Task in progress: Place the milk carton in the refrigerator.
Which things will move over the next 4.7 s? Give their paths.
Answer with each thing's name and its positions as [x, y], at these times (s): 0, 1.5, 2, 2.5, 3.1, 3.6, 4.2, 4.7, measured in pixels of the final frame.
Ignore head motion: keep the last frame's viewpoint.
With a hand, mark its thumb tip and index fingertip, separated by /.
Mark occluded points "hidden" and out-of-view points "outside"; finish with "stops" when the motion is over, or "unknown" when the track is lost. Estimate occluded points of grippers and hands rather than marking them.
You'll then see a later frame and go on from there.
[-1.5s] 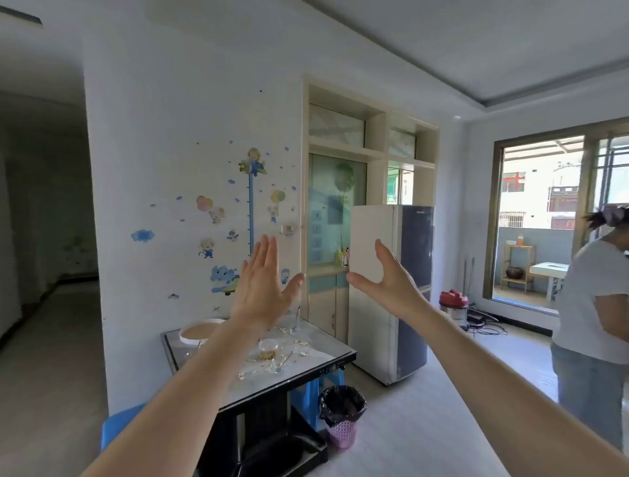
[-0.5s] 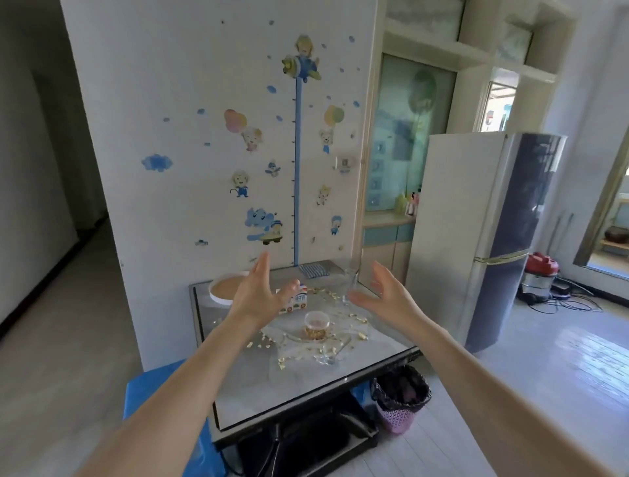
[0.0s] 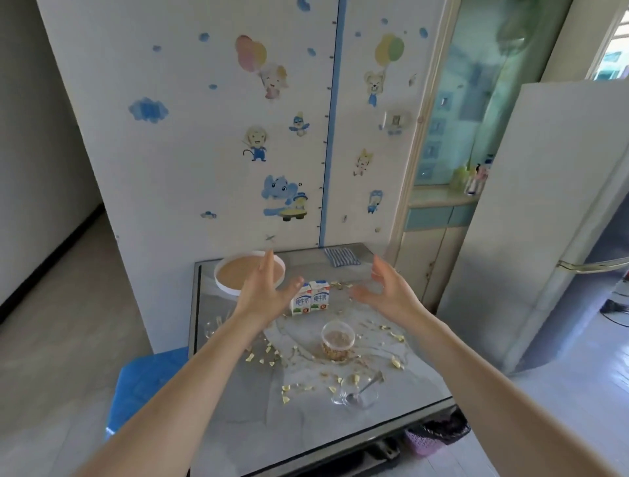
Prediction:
white and blue milk carton: [301, 299] [300, 296] [303, 261] [327, 212] [440, 199] [550, 195] outside outside
white and blue milk carton: [319, 296] [319, 294] [324, 261] [353, 213] [475, 199] [594, 198] outside outside
left hand: [303, 276]/[274, 248] [300, 299]/[294, 290] [301, 264]/[300, 254] [326, 213]/[325, 203] [438, 197]/[435, 188] [545, 193]/[546, 181] [628, 182]/outside outside
right hand: [347, 288]/[374, 254] [319, 298]/[319, 289] [324, 265]/[325, 256] [353, 215]/[358, 208] [473, 201]/[478, 192] [588, 200]/[592, 192] outside outside

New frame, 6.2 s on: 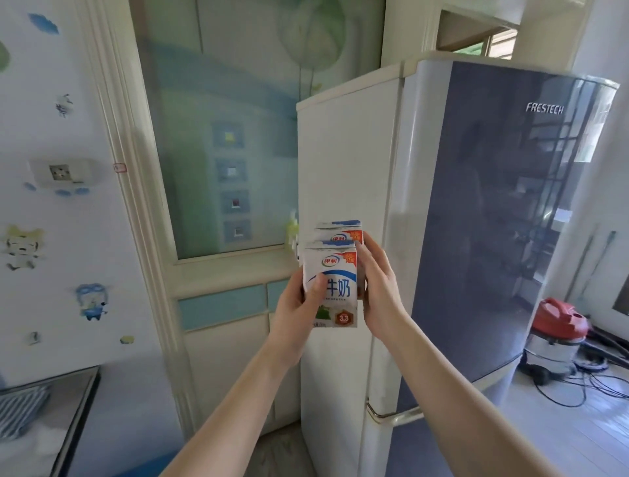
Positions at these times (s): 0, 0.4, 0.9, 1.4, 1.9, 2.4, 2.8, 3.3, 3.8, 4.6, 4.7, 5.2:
white and blue milk carton: [331, 285] [347, 287] [359, 295] [369, 321] [360, 341] [374, 358] [408, 386] [431, 412] [474, 319] [441, 237] [437, 235] [424, 225]
white and blue milk carton: [342, 236] [340, 238] [359, 245] [369, 273] [359, 297] [372, 314] [410, 334] [434, 345] [481, 270] [453, 210] [453, 211] [446, 220]
upper refrigerator door: [486, 231] [486, 231] [486, 231] [468, 246] [452, 274] [475, 293] [525, 308] outside [575, 221] stops
left hand: [327, 277]/[332, 263] [356, 282]/[335, 256] [376, 300]/[344, 260] [391, 324]/[351, 291] [380, 341]/[345, 316] [393, 358]/[359, 331] [435, 394]/[391, 349] [451, 422]/[410, 360] [486, 318]/[469, 290] [451, 228]/[434, 220] [445, 227]/[430, 218] [428, 215]/[414, 209]
right hand: [357, 244]/[353, 233] [373, 244]/[346, 241] [385, 252]/[354, 255] [439, 395]/[421, 390] [418, 395]/[403, 389] [451, 418]/[431, 424] outside [485, 466]/[482, 469] [493, 288]/[469, 279] [454, 217]/[445, 219] [455, 217]/[446, 218] [447, 214]/[437, 215]

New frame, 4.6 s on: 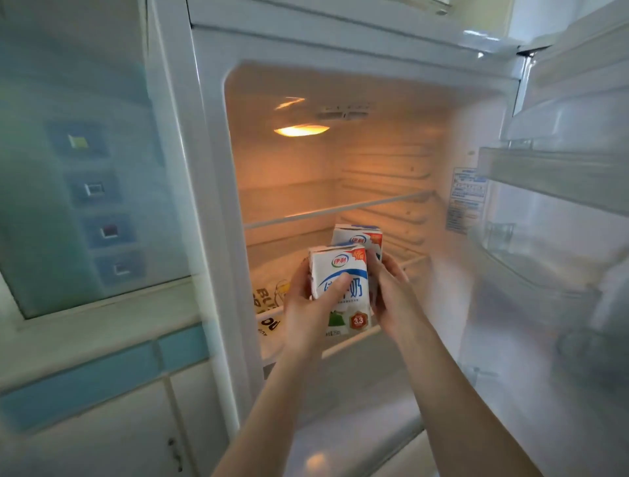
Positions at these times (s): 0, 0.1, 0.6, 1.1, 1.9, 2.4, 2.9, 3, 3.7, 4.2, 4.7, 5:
white and blue milk carton: [340, 290] [339, 283] [328, 261] [312, 257] [309, 260] [312, 252] [300, 243] stops
white and blue milk carton: [360, 241] [362, 241] [360, 250] [347, 247] [349, 249] [340, 245] [327, 237] stops
left hand: [353, 277]/[332, 258] [349, 270]/[329, 254] [332, 246]/[315, 236] [318, 244]/[301, 239] [316, 264]/[292, 242] [317, 257]/[297, 236] [305, 250]/[288, 230] [303, 250]/[285, 231] [309, 248]/[271, 231] [350, 285]/[310, 250] [477, 331]/[438, 290] outside
right hand: [362, 252]/[357, 250] [366, 249]/[359, 247] [362, 240]/[354, 240] [349, 233]/[342, 236] [350, 248]/[347, 235] [338, 248]/[338, 230] [325, 240]/[325, 223] [326, 239]/[324, 223] [339, 237]/[343, 223] [402, 274]/[402, 247] [626, 371]/[619, 331] outside

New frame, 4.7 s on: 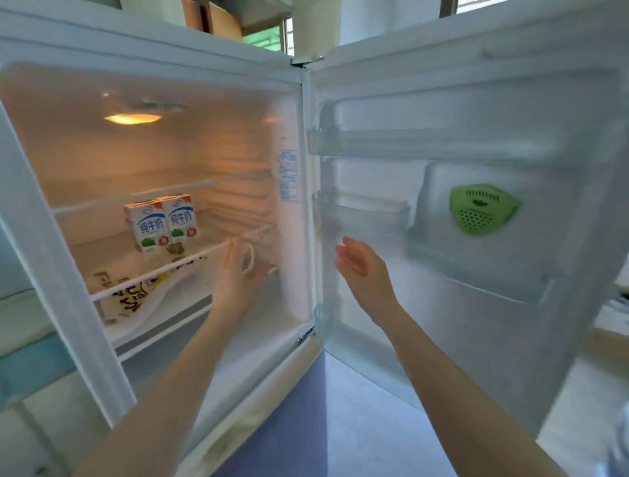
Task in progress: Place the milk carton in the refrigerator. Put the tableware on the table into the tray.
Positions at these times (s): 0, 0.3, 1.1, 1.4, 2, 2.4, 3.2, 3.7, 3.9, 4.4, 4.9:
upper refrigerator door: [457, 216] [457, 216] [511, 220] [527, 231] [419, 266] [288, 261] [201, 234] stops
left hand: [264, 258]/[243, 237] [374, 260]/[371, 235] [511, 290]/[449, 283] [434, 285]/[393, 275] [311, 294]/[316, 273] [225, 323]/[179, 270] [84, 323]/[22, 279] [83, 321]/[22, 277] [80, 327]/[11, 292] outside unknown
right hand: [336, 260]/[338, 241] [434, 264]/[434, 251] outside outside [459, 261]/[430, 206] [242, 254]/[225, 205] [160, 249]/[142, 205] [163, 250]/[141, 206] [160, 259]/[146, 223] outside unknown

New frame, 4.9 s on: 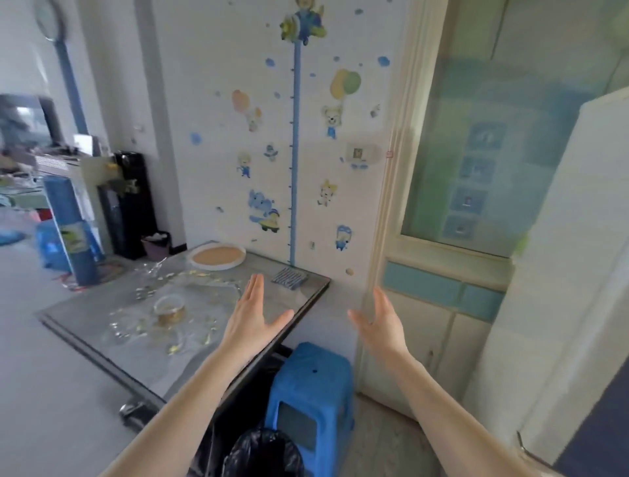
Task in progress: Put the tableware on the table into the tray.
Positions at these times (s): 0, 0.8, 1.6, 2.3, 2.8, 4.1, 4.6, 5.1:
clear plastic tub of cereal: [170, 311] [170, 311] [170, 311] [170, 311] [166, 312] [185, 242] [201, 251] [201, 257]
left hand: [294, 305]/[258, 266] [76, 291]/[56, 260] [95, 266]/[94, 249] [137, 288]/[146, 274] [149, 306]/[162, 299] [173, 239]/[180, 235] [192, 250]/[197, 247] [192, 256]/[194, 257]
right hand: [350, 307]/[375, 281] [139, 292]/[171, 271] [132, 265]/[157, 256] [154, 298]/[182, 290] [154, 315]/[182, 309] [180, 244]/[192, 240] [197, 253]/[208, 249] [197, 259]/[207, 255]

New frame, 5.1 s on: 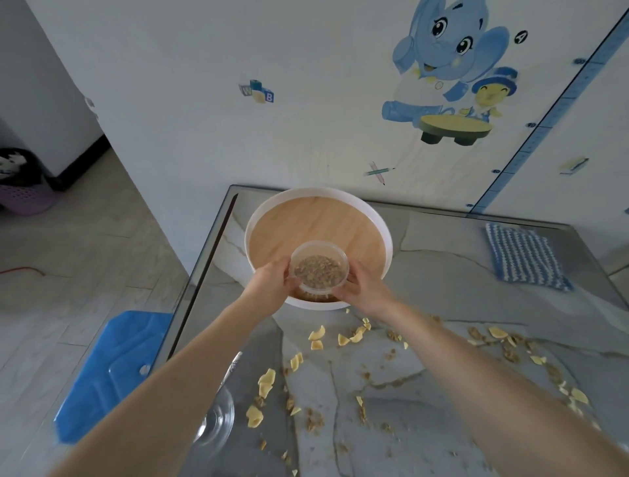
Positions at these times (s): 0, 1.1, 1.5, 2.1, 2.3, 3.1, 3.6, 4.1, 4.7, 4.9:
glass cup with spoon: [211, 418] [195, 416] [253, 275] [269, 233] stops
left hand: [296, 278]/[293, 274] [164, 404]/[175, 403] [219, 301]/[231, 317] [271, 279]/[268, 271] [271, 279]/[268, 271] [275, 290]/[267, 278] outside/[398, 463] outside outside outside
right hand: [327, 288]/[334, 258] [234, 407]/[230, 421] [283, 271]/[283, 282] [294, 229]/[297, 229] [286, 234]/[287, 234] [327, 238]/[326, 243] [474, 436]/[477, 457] outside outside outside

